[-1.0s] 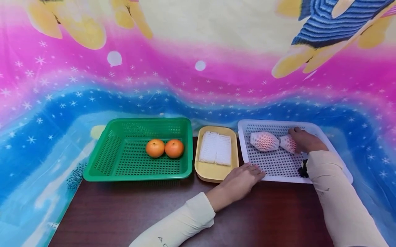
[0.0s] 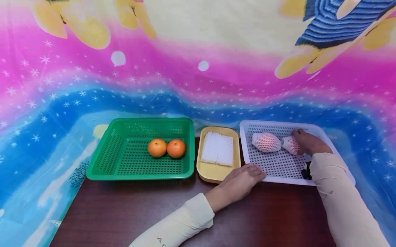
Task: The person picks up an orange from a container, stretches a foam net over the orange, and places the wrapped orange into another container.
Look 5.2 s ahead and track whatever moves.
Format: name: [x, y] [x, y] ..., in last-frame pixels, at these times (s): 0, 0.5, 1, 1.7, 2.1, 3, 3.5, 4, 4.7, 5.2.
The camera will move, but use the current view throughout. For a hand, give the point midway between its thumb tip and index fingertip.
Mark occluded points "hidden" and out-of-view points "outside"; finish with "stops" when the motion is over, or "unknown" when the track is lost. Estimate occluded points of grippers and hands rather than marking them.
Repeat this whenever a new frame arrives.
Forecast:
orange: [157, 148] [157, 148] [157, 148] [157, 148] [156, 148] [153, 141] [180, 134] [208, 157] [218, 215] [218, 213]
left hand: [263, 178] [264, 177] [207, 174] [103, 175] [107, 175] [107, 175] [109, 175] [119, 176] stops
right hand: [297, 146] [296, 146] [288, 138] [167, 136] [154, 143] [156, 143] [179, 135] [207, 159] [216, 217] [217, 215]

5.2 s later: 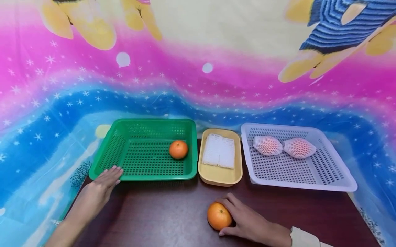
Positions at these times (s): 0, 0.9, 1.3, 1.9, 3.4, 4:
white foam net sleeve: [212, 150] [212, 150] [212, 150] [212, 150] [212, 146] [224, 152]
left hand: [121, 177] [121, 178] [122, 178] [176, 172] [212, 180] [213, 179]
right hand: [218, 218] [219, 216] [217, 200] [217, 149] [217, 141] [226, 146]

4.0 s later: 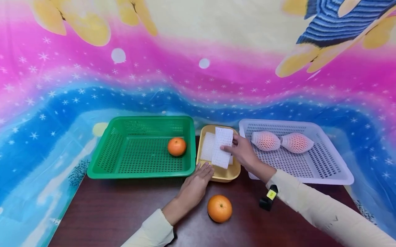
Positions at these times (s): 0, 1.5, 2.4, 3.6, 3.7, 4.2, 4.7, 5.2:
white foam net sleeve: [222, 148] [223, 191] [222, 193] [224, 203] [224, 204] [222, 208] stops
left hand: [211, 176] [217, 193] [219, 199] [220, 203] [221, 205] [219, 207] [217, 209] [220, 208]
right hand: [225, 143] [227, 189] [229, 201] [228, 205] [228, 206] [226, 208] stops

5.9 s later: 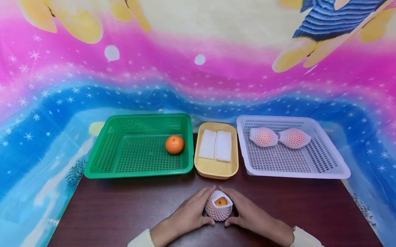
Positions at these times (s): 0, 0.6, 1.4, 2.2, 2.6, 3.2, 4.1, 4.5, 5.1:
orange: [219, 207] [218, 207] [218, 207] [218, 208] [218, 203] [218, 186] [219, 184] [229, 180] [272, 147]
white foam net sleeve: [219, 206] [218, 207] [218, 206] [218, 208] [218, 203] [218, 186] [219, 185] [230, 180] [271, 146]
left hand: [218, 205] [220, 203] [219, 204] [218, 205] [219, 200] [216, 181] [217, 179] [224, 177] [262, 171]
right hand: [224, 205] [222, 206] [224, 206] [222, 207] [223, 202] [226, 183] [224, 182] [234, 177] [275, 148]

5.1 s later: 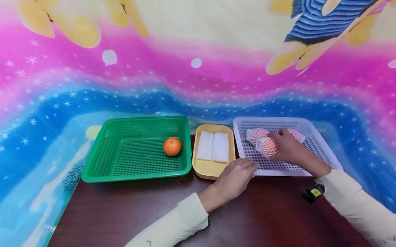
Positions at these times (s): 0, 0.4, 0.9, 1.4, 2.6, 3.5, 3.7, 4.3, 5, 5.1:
orange: [268, 147] [264, 155] [264, 156] [264, 156] hidden [267, 155] stops
orange: [172, 147] [172, 147] [172, 147] [172, 147] [172, 147] [171, 148] [171, 148] [165, 141] [191, 143] [196, 149]
white foam net sleeve: [267, 146] [263, 155] [262, 156] [263, 156] hidden [267, 155] stops
left hand: [259, 170] [256, 173] [256, 171] [257, 171] [168, 173] [106, 175] stops
right hand: [271, 148] [268, 154] [266, 156] [266, 156] [222, 140] [170, 149] [169, 150] [165, 141] [190, 142] [196, 148]

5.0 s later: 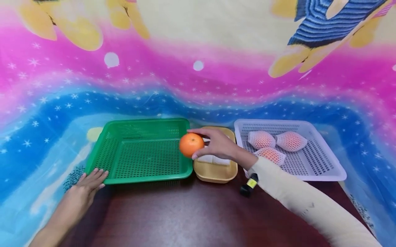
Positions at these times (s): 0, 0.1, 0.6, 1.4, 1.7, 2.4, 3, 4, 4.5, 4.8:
orange: [192, 145] [198, 152] [218, 186] [218, 201] stops
white foam net sleeve: [222, 160] [222, 160] [222, 160] [222, 160] [222, 160] [222, 160] [222, 160] [222, 151] stops
left hand: [106, 178] [106, 178] [106, 179] [108, 178] [109, 178] [166, 179] [212, 178] stops
right hand: [191, 145] [197, 151] [217, 185] [218, 203] [219, 202] [220, 167] [221, 147] [222, 147] [221, 148] [221, 145]

